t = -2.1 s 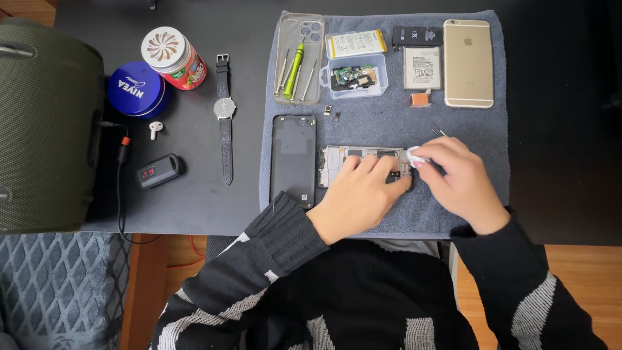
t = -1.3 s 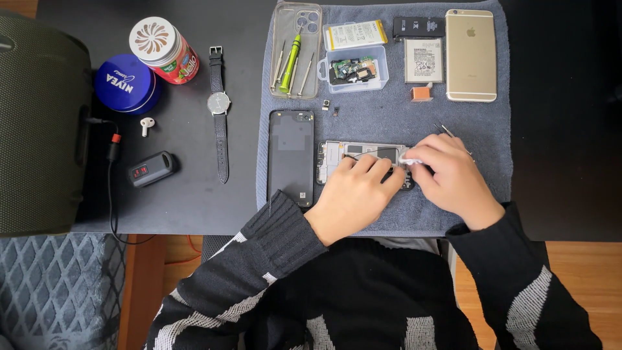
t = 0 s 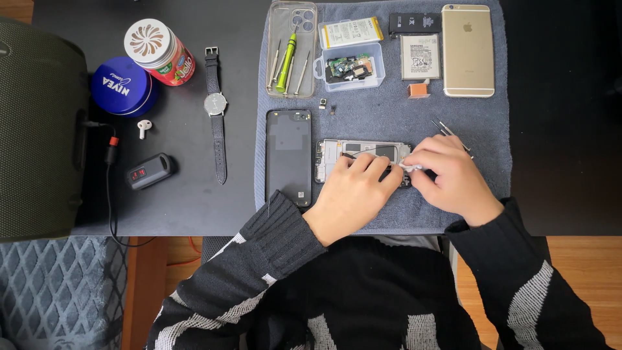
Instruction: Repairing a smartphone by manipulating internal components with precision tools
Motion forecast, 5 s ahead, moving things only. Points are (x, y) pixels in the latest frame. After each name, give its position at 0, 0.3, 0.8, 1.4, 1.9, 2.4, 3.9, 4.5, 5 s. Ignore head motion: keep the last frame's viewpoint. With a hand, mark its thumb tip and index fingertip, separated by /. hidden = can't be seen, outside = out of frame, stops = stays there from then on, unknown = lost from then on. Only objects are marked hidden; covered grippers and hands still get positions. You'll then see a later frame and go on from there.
small crumpled white wipe: (411, 166) (410, 166) (414, 176) (411, 179) (415, 166) (416, 167) (410, 156) (409, 168) (409, 167)
left hand: (386, 176)/(396, 171) (386, 176)/(396, 171) (387, 177)/(397, 169) (386, 175)/(399, 167) (387, 175)/(395, 165) (386, 175)/(391, 166) (385, 176)/(388, 173) stops
right hand: (415, 166)/(404, 169) (416, 165)/(406, 168) (418, 171)/(410, 180) (414, 173)/(409, 181) (420, 165)/(409, 168) (421, 166)/(411, 168) (418, 157)/(405, 156) (414, 168)/(404, 170) (416, 165)/(404, 170)

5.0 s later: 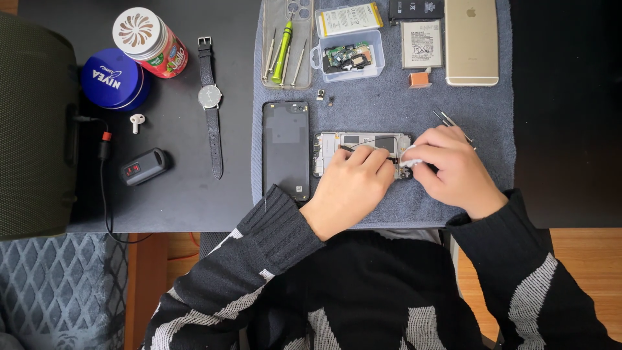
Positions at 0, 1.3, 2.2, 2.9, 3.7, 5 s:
small crumpled white wipe: (410, 159) (412, 158) (412, 159) (412, 159) (412, 146) (417, 164)
right hand: (417, 158)/(405, 162) (418, 157)/(408, 159) (418, 158)/(405, 160) (419, 157)/(406, 161) (420, 150)/(408, 148) (419, 161)/(409, 164)

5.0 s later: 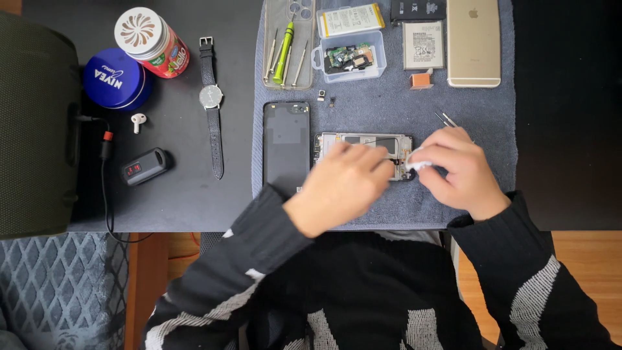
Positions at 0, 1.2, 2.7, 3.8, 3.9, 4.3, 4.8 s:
small crumpled white wipe: (418, 165) (355, 151) (351, 165) (357, 169) (355, 162) (356, 171) (363, 139)
opened smartphone chassis: (364, 156) (387, 162) (382, 158) (388, 154) (388, 154) (387, 154) (382, 156)
left hand: (382, 177)/(388, 171) (352, 199)/(342, 142) (356, 189)/(339, 139) (348, 183)/(340, 140) stops
right hand: (420, 161)/(410, 165) (361, 150)/(367, 151) (355, 152)/(359, 161) (355, 173)/(368, 171) (353, 163)/(369, 165) (353, 173)/(365, 173) (370, 131)/(370, 140)

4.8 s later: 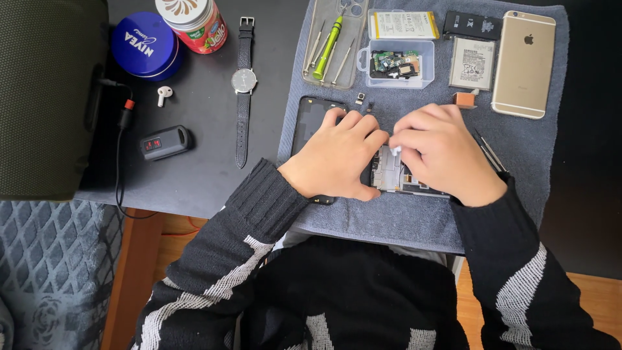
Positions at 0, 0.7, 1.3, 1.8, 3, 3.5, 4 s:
small crumpled white wipe: (397, 150) (388, 172) (440, 106) (465, 99) (418, 115) (391, 140) (380, 169)
opened smartphone chassis: (413, 171) (416, 171) (421, 169) (431, 167) (420, 161) (413, 164) (418, 159)
left hand: (374, 195)/(371, 148) (375, 194)/(372, 147) (376, 192)/(379, 139) (385, 175)/(406, 137) (370, 179)/(387, 127) (374, 192)/(372, 134) (373, 192)/(370, 135)
right hand: (406, 143)/(404, 153) (394, 162)/(399, 174) (449, 107)/(436, 103) (472, 101)/(465, 91) (430, 113)/(418, 110) (387, 139)/(389, 140) (384, 171)/(381, 177)

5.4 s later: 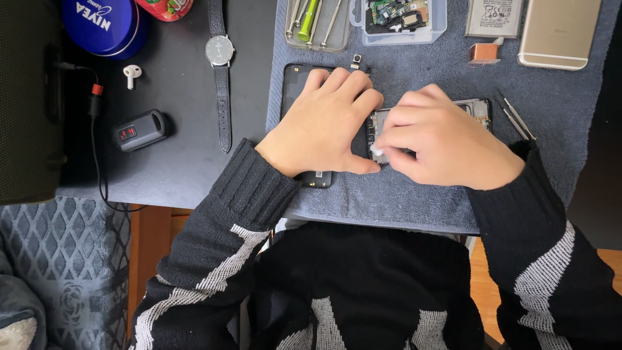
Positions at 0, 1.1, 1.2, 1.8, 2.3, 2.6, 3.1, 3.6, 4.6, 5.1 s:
small crumpled white wipe: (377, 150) (383, 155) (384, 160) (382, 147) (382, 148) (382, 148) (382, 148) (383, 142) (492, 175) (493, 175)
opened smartphone chassis: (430, 130) (429, 133) (429, 132) (429, 132) (429, 132) (429, 132) (429, 132) (428, 133) (415, 120) (415, 120)
left hand: (374, 171)/(370, 106) (376, 170)/(372, 107) (376, 169)/(372, 107) (375, 170)/(373, 107) (375, 172)/(372, 107) (375, 171)/(373, 107) (375, 171)/(371, 108) (373, 172)/(371, 107) (352, 32)/(362, 38) (373, 9)/(366, 10)
right hand: (384, 144)/(387, 155) (391, 147)/(395, 160) (390, 149)/(394, 161) (396, 138)/(399, 152) (392, 138)/(397, 152) (391, 138)/(397, 150) (392, 138)/(397, 152) (392, 136)/(398, 151) (502, 183)/(494, 178) (502, 177)/(495, 177)

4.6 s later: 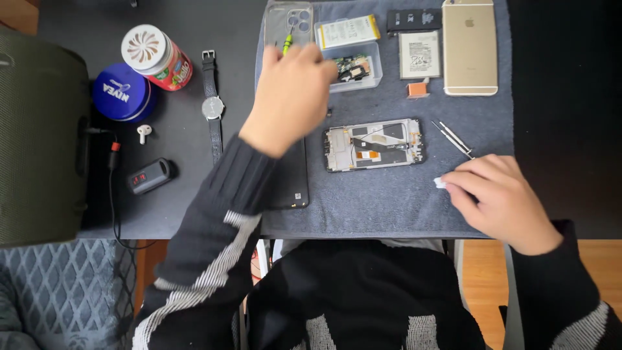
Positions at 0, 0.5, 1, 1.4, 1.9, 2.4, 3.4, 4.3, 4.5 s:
small crumpled white wipe: (440, 182) (441, 182) (460, 172) (458, 175) (421, 192) (416, 193) (422, 195) (436, 183) (425, 180)
left hand: (309, 83)/(317, 87) (328, 64)/(323, 66) (394, 150)/(395, 157) (418, 208)/(417, 179) (410, 204)/(406, 185) (410, 205)/(405, 189) (416, 202)/(401, 191) (411, 202)/(406, 187) (411, 202)/(404, 187)
right hand: (449, 187)/(443, 184) (448, 183)/(442, 183) (458, 174)/(453, 171) (452, 177)/(447, 174) (426, 190)/(421, 194) (425, 191)/(421, 199) (429, 192)/(422, 198) (437, 182)/(429, 185) (433, 179)/(424, 183)

